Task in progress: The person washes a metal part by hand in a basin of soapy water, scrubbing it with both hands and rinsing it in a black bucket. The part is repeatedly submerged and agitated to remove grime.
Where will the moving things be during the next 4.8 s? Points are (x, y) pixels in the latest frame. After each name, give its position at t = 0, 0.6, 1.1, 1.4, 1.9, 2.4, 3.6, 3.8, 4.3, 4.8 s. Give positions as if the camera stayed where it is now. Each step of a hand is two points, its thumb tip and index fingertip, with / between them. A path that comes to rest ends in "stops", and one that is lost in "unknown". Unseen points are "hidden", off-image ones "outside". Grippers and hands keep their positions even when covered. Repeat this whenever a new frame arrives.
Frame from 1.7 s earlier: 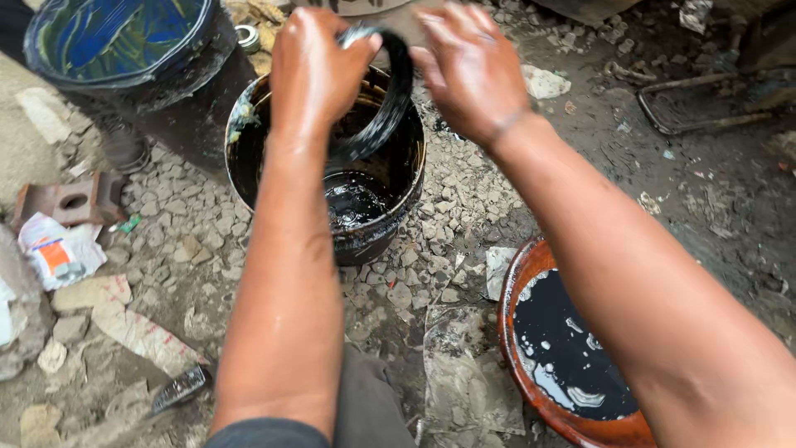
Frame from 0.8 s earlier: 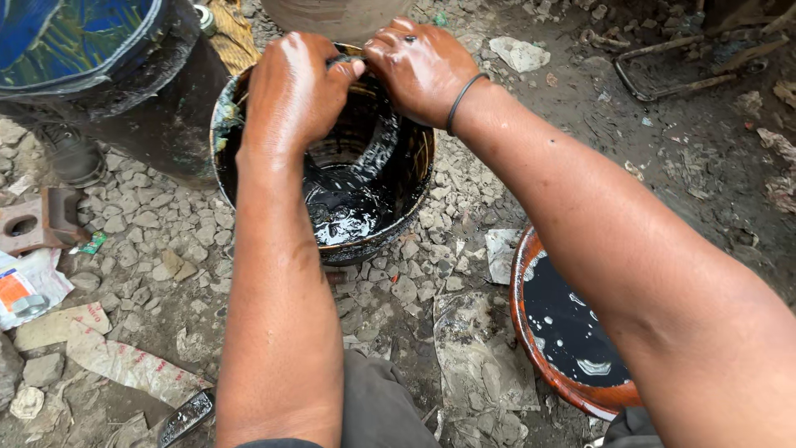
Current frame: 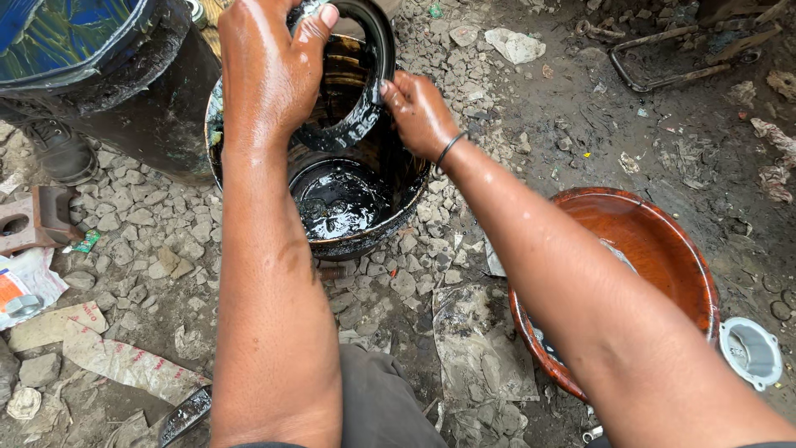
dark metal ring seal: (338, 72) (336, 69) (386, 120) (363, 97) (338, 66) (325, 73) (375, 120) (371, 120) (360, 100) (364, 79)
left hand: (330, 8)/outside (313, 25)/(298, 21) (394, 68)/(371, 64) (354, 45)/(338, 48) (302, 18)/(298, 30) (301, 28)/(280, 37) (365, 77)/(370, 59) (378, 79)/(359, 65) (342, 53)/(327, 45) unknown
right hand: (381, 85)/(378, 95) (391, 51)/(390, 69) (412, 59)/(405, 61) (404, 59)/(420, 64) (380, 82)/(373, 100) (368, 143)/(375, 134) (381, 77)/(367, 42) (388, 78)/(384, 65) (390, 89)/(381, 93) (392, 58)/(388, 62)

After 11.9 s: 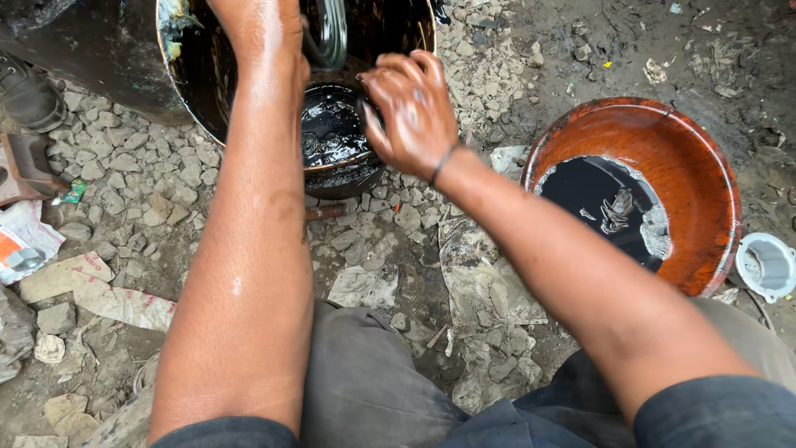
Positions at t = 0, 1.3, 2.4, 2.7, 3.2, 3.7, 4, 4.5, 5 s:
dark metal ring seal: (326, 22) (362, 24) (326, 11) (306, 7) (292, 29) (333, 2) outside outside (566, 166)
left hand: outside outside outside outside outside outside outside outside (580, 165)/(565, 161)
right hand: (368, 106)/(367, 75) (381, 11)/outside (346, 34)/(340, 62) (349, 17)/(351, 76) (403, 172)/(398, 111) (376, 5)/(346, 39) (366, 1)/(343, 67) (393, 198)/(394, 131) (542, 249)/(567, 222)

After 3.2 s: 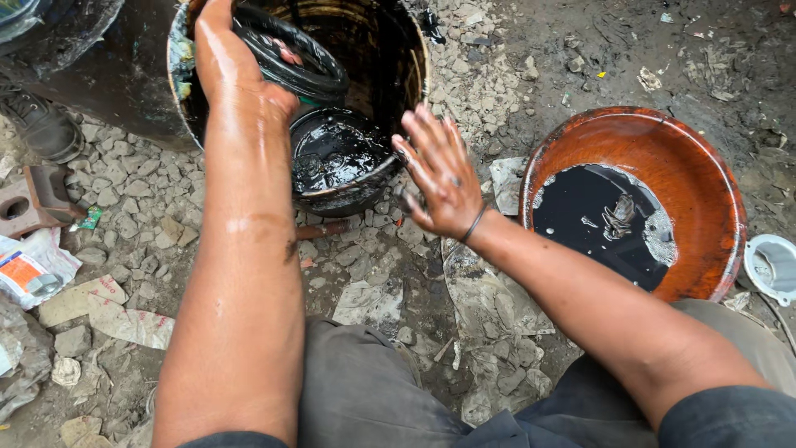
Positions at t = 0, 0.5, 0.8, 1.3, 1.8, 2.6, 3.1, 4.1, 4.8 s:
dark metal ring seal: (289, 55) (325, 28) (301, 15) outside (571, 169) (520, 235) (542, 235) (541, 246) (526, 251)
left hand: outside/(248, 1) outside outside outside (585, 167)/(570, 164) (534, 248)/(512, 244) (559, 217)/(538, 216) (536, 230)/(526, 232) (554, 231)/(530, 235)
right hand: (403, 185)/(394, 127) (368, 26)/(341, 60) (356, 25)/(339, 88) (396, 210)/(394, 145) (554, 252)/(579, 224) (542, 220)/(554, 209) (550, 254)/(544, 246) (569, 267)/(579, 251) (536, 244)/(528, 243)

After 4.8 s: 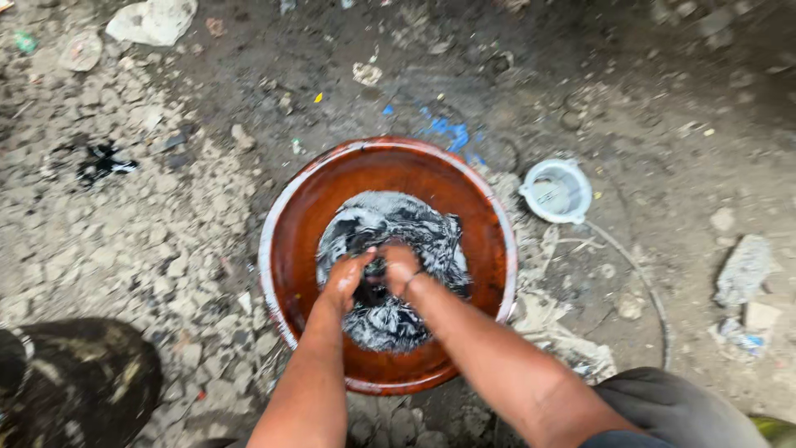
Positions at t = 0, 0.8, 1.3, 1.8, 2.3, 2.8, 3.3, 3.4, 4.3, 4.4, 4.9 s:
dark metal ring seal: (374, 271) (369, 262) (369, 255) (395, 245) (412, 252) (411, 243) (410, 237) (409, 236) (394, 258) (393, 253) (378, 250)
left hand: (374, 253)/(367, 256) (349, 230)/(365, 244) (335, 216)/(379, 226) (376, 220)/(395, 230) (396, 225)/(410, 243) (396, 228)/(407, 246) (397, 238)/(400, 251) (404, 248)/(401, 251) (395, 268)/(387, 261) (398, 272)/(389, 272) (381, 256)/(371, 240)
right hand: (385, 249)/(378, 252) (421, 250)/(415, 241) (376, 254)/(378, 239) (394, 205)/(388, 202) (403, 210)/(399, 208) (400, 206)/(400, 213) (410, 217)/(411, 215) (428, 213)/(431, 202) (420, 261)/(419, 249) (424, 255)/(432, 231) (387, 245)/(389, 235)

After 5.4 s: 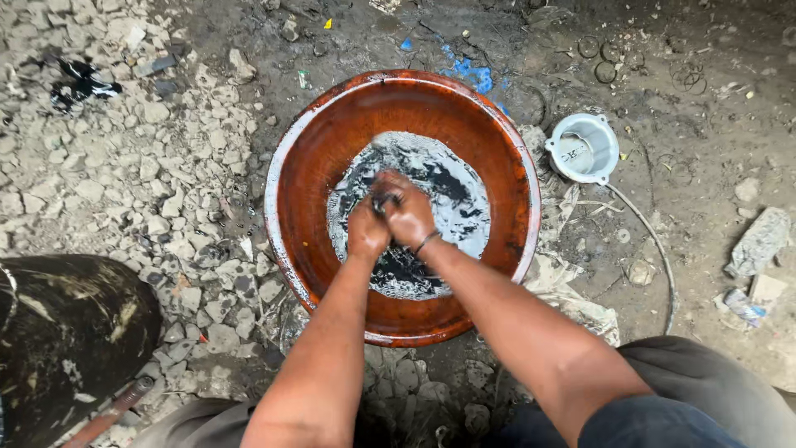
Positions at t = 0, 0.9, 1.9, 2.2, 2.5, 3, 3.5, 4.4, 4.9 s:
dark metal ring seal: (382, 205) (400, 203) (374, 208) (416, 204) (393, 198) (398, 199) (404, 188) (385, 186) (394, 187)
left hand: (391, 204)/(387, 200) (402, 221)/(391, 224) (388, 205)/(388, 201) (414, 222)/(405, 211) (390, 197)/(392, 200) (398, 195)/(397, 196) (408, 193)/(401, 193) (394, 192)/(392, 186) (394, 194)/(391, 186)
right hand: (394, 203)/(379, 190) (431, 174)/(429, 161) (376, 209)/(371, 192) (418, 170)/(416, 177) (398, 192)/(392, 181) (403, 200)/(401, 189) (404, 188)/(409, 185) (389, 183)/(396, 178) (399, 191)/(406, 182)

